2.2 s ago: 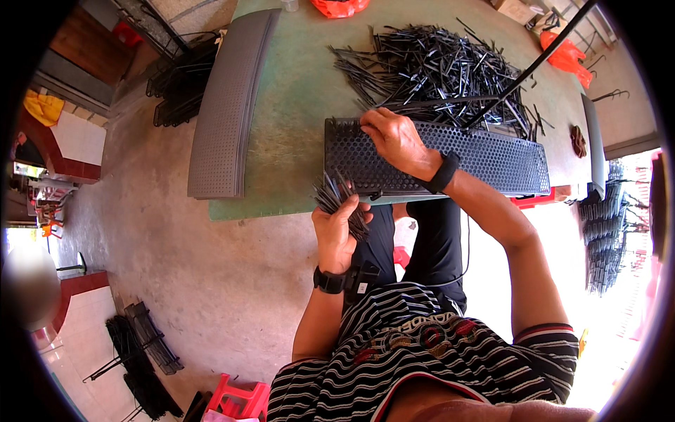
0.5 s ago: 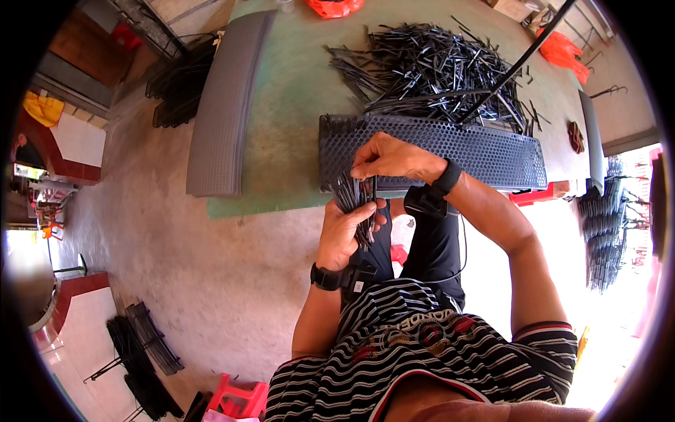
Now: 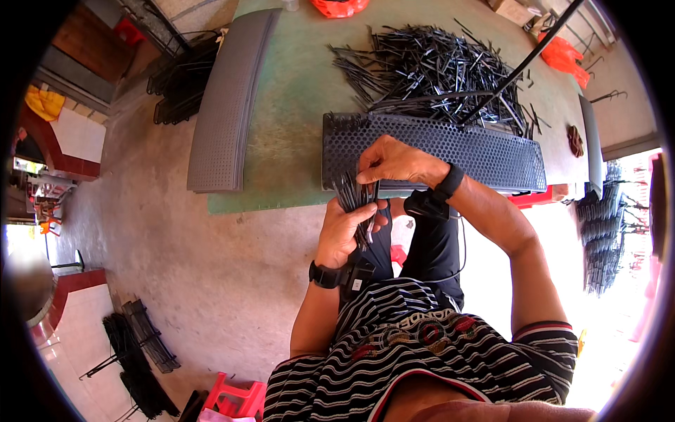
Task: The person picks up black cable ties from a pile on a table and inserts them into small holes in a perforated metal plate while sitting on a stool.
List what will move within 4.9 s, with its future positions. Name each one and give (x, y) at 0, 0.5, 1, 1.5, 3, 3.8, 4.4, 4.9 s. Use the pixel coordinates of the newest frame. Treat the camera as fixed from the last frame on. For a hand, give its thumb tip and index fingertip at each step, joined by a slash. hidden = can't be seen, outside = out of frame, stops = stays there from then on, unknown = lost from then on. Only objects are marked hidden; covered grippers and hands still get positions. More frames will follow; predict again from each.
bundle of black cable ties: (356, 198) (345, 198) (334, 199) (333, 199) (341, 199) (334, 198) (336, 199) (367, 248)
left hand: (374, 206)/(373, 191) (359, 194)/(358, 186) (349, 197)/(348, 194) (350, 196)/(349, 193) (356, 198)/(353, 194) (349, 197)/(347, 190) (353, 199)/(352, 191) (384, 227)/(386, 215)
right hand: (360, 179)/(366, 179) (362, 172)/(369, 177) (359, 114)/(362, 107) (352, 127)/(354, 123) (360, 113)/(359, 106) (351, 115)/(353, 108) (348, 126)/(347, 120) (380, 233)/(350, 210)

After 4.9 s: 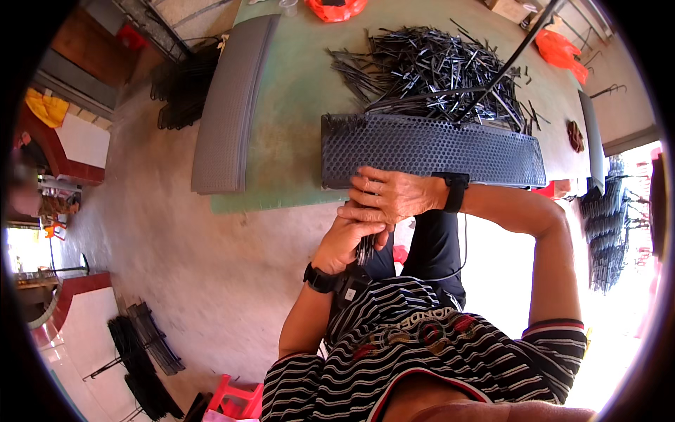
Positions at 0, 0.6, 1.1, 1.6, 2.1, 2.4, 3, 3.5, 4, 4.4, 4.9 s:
bundle of black cable ties: (365, 245) (364, 197) (324, 190) (318, 193) (313, 195) (314, 195) (319, 194) (314, 195) (317, 194) (316, 197) (311, 197)
left hand: (381, 223)/(383, 212) (368, 207)/(379, 196) (341, 185)/(347, 189) (336, 192)/(335, 185) (335, 195)/(331, 189) (335, 194)/(330, 188) (341, 193)/(338, 186) (332, 195)/(331, 191) (337, 192)/(333, 186) (334, 196)/(331, 189) (329, 195)/(326, 188)
right hand: (378, 230)/(347, 207) (367, 220)/(371, 230) (364, 190)/(375, 189) (360, 130)/(362, 125) (343, 118)/(347, 113) (337, 123)/(339, 119) (338, 152)/(340, 153) (340, 122)/(340, 112) (335, 173)/(339, 170) (340, 123)/(342, 113) (335, 136)/(330, 132)

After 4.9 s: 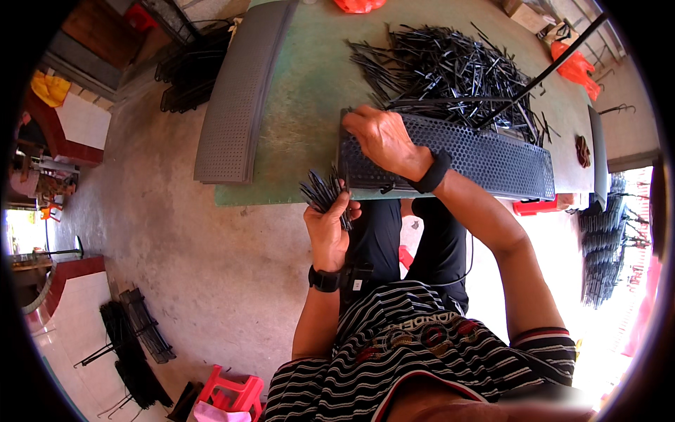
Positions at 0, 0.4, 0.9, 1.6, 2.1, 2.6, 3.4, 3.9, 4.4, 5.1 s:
right hand: (356, 131)/(352, 127) (353, 163)/(355, 161) (368, 122)/(370, 113) (369, 128)/(369, 125) (367, 124)/(363, 115) (354, 165)/(358, 155) (362, 136)/(352, 129) (357, 173)/(362, 168) (356, 133)/(365, 125) (365, 149)/(370, 134)

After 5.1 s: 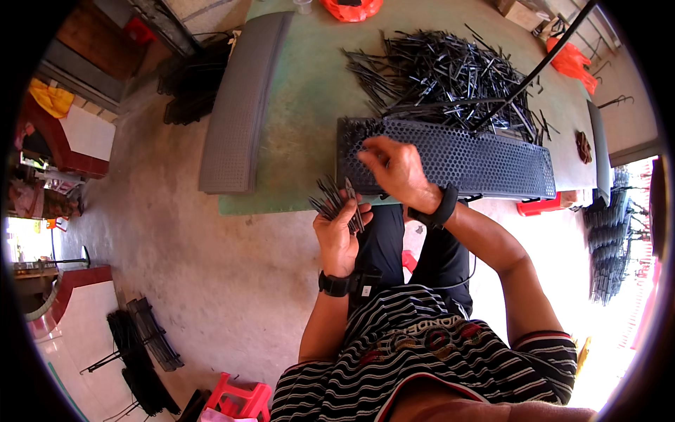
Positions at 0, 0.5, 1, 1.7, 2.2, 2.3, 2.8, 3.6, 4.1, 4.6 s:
bundle of black cable ties: (336, 203) (327, 205) (337, 206) (340, 210) (345, 206) (346, 208) (331, 209) (329, 221) (351, 200) (346, 197)
left hand: (351, 201)/(348, 195) (342, 202)/(338, 195) (354, 202)/(350, 194) (357, 208)/(353, 200) (362, 208)/(360, 200) (360, 208)/(360, 200) (346, 210)/(344, 199) (341, 220)/(338, 209) (362, 200)/(359, 197) (360, 200)/(359, 196)
right hand: (362, 160)/(366, 145) (350, 159)/(341, 146) (357, 180)/(360, 177) (361, 190)/(362, 189) (367, 184)/(367, 188) (370, 176)/(370, 181) (382, 165)/(379, 169) (452, 208)/(454, 199) (421, 114)/(424, 108) (404, 111)/(406, 105)

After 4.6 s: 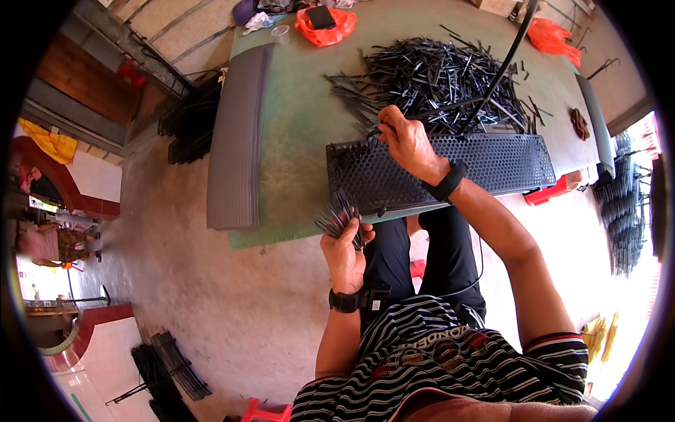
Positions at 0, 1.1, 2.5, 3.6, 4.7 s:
bundle of black cable ties: (342, 218) (354, 219) (352, 218) (350, 222) (357, 216)
right hand: (384, 127)/(385, 121) (392, 130)/(398, 122) (390, 137)/(392, 128) (369, 167)/(378, 164) (364, 183)/(366, 184)

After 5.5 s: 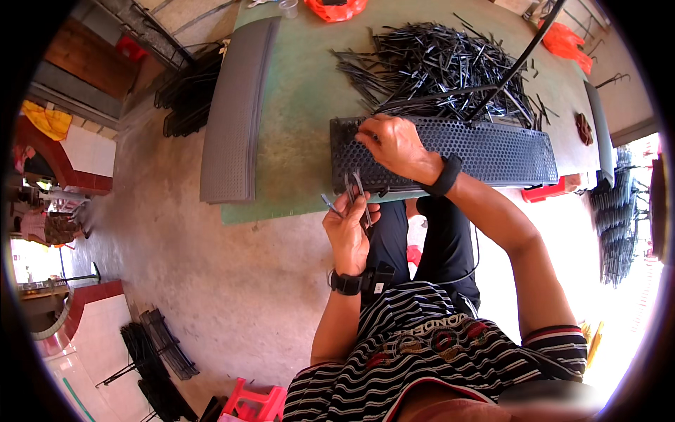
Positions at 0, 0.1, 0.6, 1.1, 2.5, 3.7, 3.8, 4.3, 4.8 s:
bundle of black cable ties: (353, 196) (355, 198) (344, 198) (344, 199) (343, 203) (359, 206) (355, 205) (344, 209) (350, 210)
single black cable tie: hidden hidden hidden hidden hidden (362, 193) (352, 162) (342, 137) hidden
left hand: (361, 196)/(360, 191) (363, 194)/(362, 188) (357, 196)/(356, 189) (350, 200)/(350, 195) (342, 200)/(340, 190) (357, 202)/(358, 188) (358, 203)/(355, 190) (348, 205)/(348, 193) (353, 204)/(353, 191)
right hand: (364, 142)/(366, 138) (362, 171)/(365, 167) (371, 137)/(373, 127) (356, 133)/(357, 129) (352, 139)/(353, 133) (355, 171)/(355, 172) (358, 141)/(359, 138) (349, 132)/(349, 125) (350, 177)/(356, 173)

